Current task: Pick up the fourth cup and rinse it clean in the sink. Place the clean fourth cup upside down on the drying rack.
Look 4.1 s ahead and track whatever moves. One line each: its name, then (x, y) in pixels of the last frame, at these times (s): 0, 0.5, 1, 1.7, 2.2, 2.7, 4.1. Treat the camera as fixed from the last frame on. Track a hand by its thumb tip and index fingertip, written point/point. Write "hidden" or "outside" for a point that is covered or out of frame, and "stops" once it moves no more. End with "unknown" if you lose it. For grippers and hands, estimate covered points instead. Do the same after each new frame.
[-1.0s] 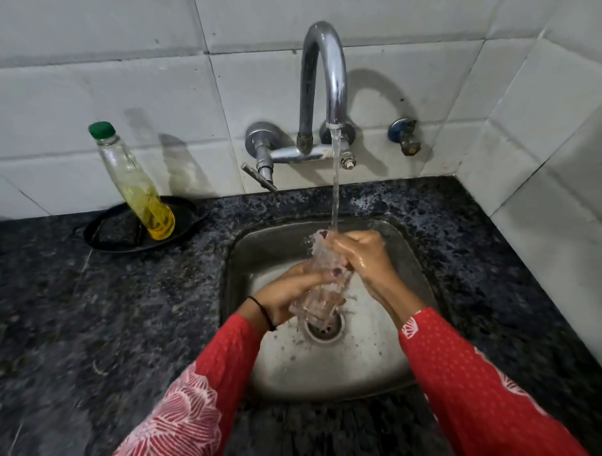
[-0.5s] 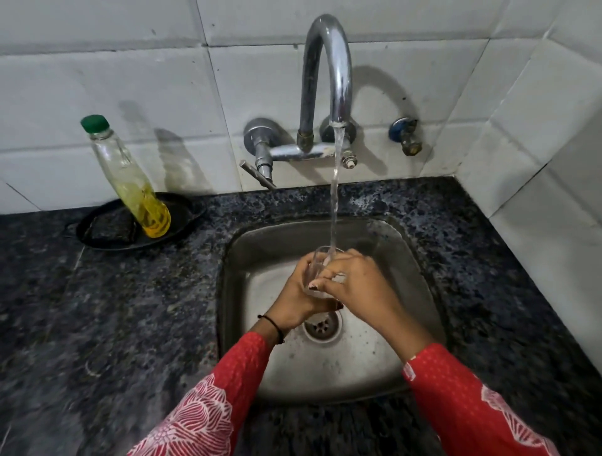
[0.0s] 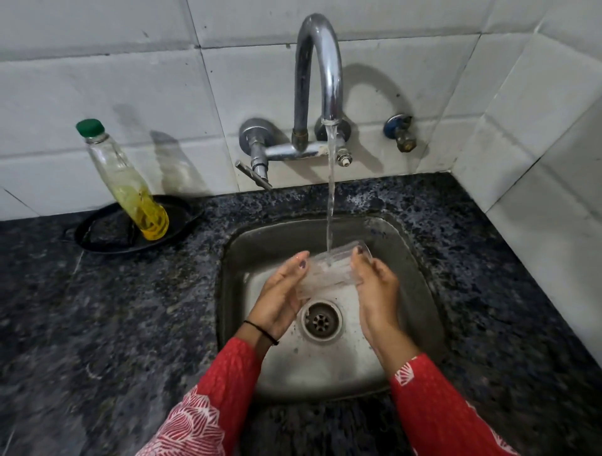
clear drinking glass: (333, 269) (335, 285) (320, 267) (311, 233) (310, 326) (295, 318) outside
left hand: (308, 268)/(314, 256) (333, 315)/(315, 265) (325, 300)/(319, 252) (268, 164)/(251, 170) unknown
right hand: (351, 253)/(350, 260) (348, 250)/(328, 262) (307, 248)/(324, 233) (289, 204)/(315, 179) (306, 274)/(292, 303) (318, 305)/(291, 323) outside

